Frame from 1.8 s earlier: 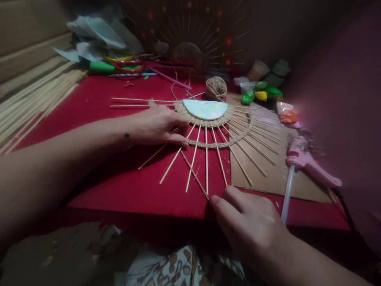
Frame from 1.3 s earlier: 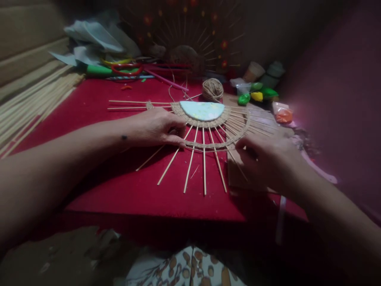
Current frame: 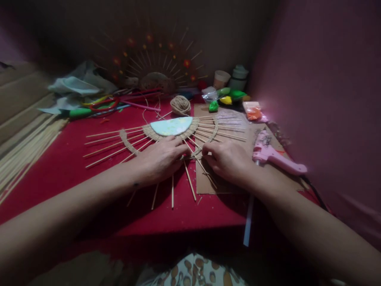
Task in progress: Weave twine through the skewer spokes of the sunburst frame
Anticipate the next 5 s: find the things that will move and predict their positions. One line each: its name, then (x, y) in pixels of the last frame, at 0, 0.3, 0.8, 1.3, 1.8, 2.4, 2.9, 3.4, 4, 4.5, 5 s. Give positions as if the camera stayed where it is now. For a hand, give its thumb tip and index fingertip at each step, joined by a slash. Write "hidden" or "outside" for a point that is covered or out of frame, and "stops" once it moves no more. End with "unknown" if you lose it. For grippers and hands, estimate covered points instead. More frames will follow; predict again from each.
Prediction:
sunburst skewer frame with blue half-disc: (171, 135) (172, 135) (172, 133) (171, 135) (170, 138) (167, 138) (165, 139) (165, 140) (165, 142) (162, 142) (159, 136)
strand of jute twine: (196, 154) (200, 160) (202, 175) (200, 179) (210, 153) (197, 156) (196, 156) (202, 166) (206, 182) (196, 158) (194, 155)
left hand: (185, 157)/(188, 158) (183, 157)/(185, 160) (182, 156)/(187, 159) (180, 158)/(184, 161) (178, 161)/(194, 156) unknown
right hand: (208, 154)/(204, 156) (215, 161)/(212, 164) (226, 191)/(221, 197) (224, 197)/(225, 210) (230, 148)/(230, 153) (215, 148)/(214, 151) (208, 150)/(206, 151) (228, 170)/(225, 173) (238, 190)/(235, 199) (215, 146)/(214, 149) (209, 148)/(207, 151)

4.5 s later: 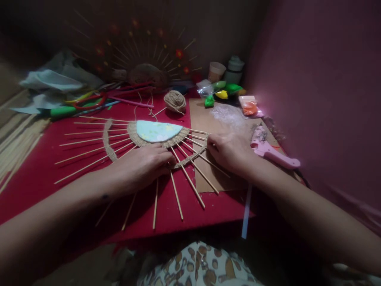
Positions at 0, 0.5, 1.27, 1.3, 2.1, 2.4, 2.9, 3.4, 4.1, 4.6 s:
sunburst skewer frame with blue half-disc: (158, 142) (154, 136) (154, 140) (154, 139) (155, 142) (155, 143) (155, 145) (153, 145) (152, 144) (149, 143)
strand of jute twine: (193, 156) (191, 154) (202, 167) (202, 167) (205, 174) (204, 177) (208, 169) (199, 155) (209, 145) (211, 145)
left hand: (173, 167)/(170, 171) (171, 158)/(171, 158) (183, 162)/(183, 160) (183, 162)/(183, 160) (184, 162)/(183, 160) (183, 162)/(182, 161) (183, 167)/(181, 165) (181, 170)/(178, 169) (198, 156)/(199, 149) (196, 150)/(196, 146)
right hand: (212, 144)/(211, 147) (206, 146)/(204, 149) (225, 166)/(222, 168) (225, 166)/(222, 169) (226, 176)/(223, 178) (227, 185)/(227, 194) (236, 169)/(234, 175) (219, 141)/(217, 144) (217, 142)/(214, 144) (228, 142)/(226, 146)

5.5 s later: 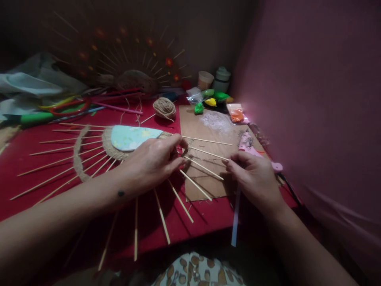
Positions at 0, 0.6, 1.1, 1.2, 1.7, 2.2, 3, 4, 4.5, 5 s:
sunburst skewer frame with blue half-disc: (132, 153) (135, 157) (137, 157) (134, 153) (138, 163) stops
strand of jute twine: (206, 160) (200, 152) (198, 151) (196, 152) (201, 150) (202, 142) (198, 145) stops
left hand: (184, 159)/(186, 151) (188, 166)/(190, 154) (186, 166)/(189, 160) (185, 157)/(187, 153) (201, 155)/(195, 160) (202, 150)/(197, 155) (202, 143)/(199, 146) (203, 145)/(203, 147) (202, 144)/(201, 147) (203, 144)/(200, 145)
right hand: (227, 159)/(224, 165) (212, 138)/(209, 141) (205, 141)/(205, 144) (205, 142)/(204, 144) (201, 150)/(208, 148) (208, 140)/(204, 138) (201, 148)/(201, 147) (197, 155)/(192, 153) (197, 153)/(194, 154) (198, 154)/(197, 156)

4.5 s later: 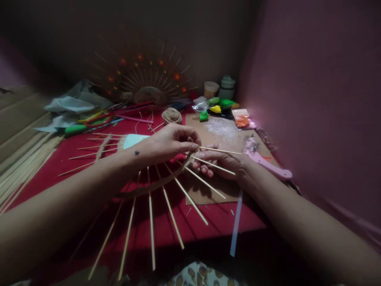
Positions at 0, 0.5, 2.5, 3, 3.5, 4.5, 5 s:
sunburst skewer frame with blue half-disc: (142, 161) (141, 163) (101, 191) (126, 146) (132, 145) (141, 143) (142, 143)
strand of jute twine: (198, 150) (197, 151) hidden hidden (202, 168) (205, 169) hidden
pink hot glue gun: (260, 160) (260, 160) (260, 160) (260, 160) (254, 150) (258, 154) (239, 160)
right hand: (195, 157)/(193, 158) (197, 158)/(196, 160) (200, 188)/(211, 186) (193, 168)/(199, 167) (228, 148)/(225, 149) (251, 164)/(242, 160) (231, 167)/(222, 153)

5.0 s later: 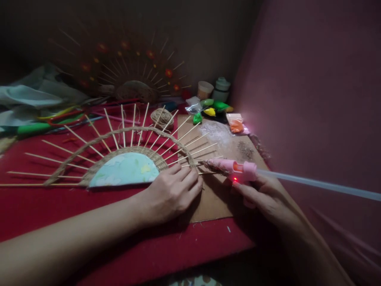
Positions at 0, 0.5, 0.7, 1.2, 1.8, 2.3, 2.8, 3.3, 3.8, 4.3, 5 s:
pink hot glue gun: (235, 170) (234, 171) (234, 171) (234, 174) (236, 175) (235, 176) (243, 179) (238, 175) stops

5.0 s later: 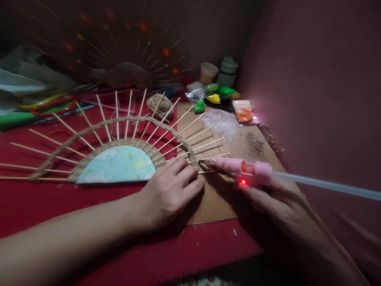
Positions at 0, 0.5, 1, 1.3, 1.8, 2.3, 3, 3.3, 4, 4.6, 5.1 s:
pink hot glue gun: (244, 171) (243, 170) (243, 170) (243, 170) (243, 170) (243, 171) (252, 169) (266, 157) (265, 159) (266, 166) (266, 166)
left hand: (197, 187)/(202, 184) (197, 187)/(202, 184) (197, 187)/(201, 184) (197, 187)/(201, 184) (197, 188)/(201, 184) (197, 188)/(203, 184) (197, 188)/(201, 185) (198, 188)/(202, 186) (197, 183)/(202, 186) (198, 183)/(198, 187) (197, 163)/(198, 167)
right hand: (239, 182)/(224, 158) (236, 183)/(219, 161) (238, 181)/(220, 161) (236, 182)/(219, 161) (236, 182)/(220, 162) (235, 185)/(221, 161) (244, 180)/(228, 159) (262, 170)/(253, 155) (265, 166)/(265, 141) (208, 165)/(198, 169) (209, 167)/(202, 170)

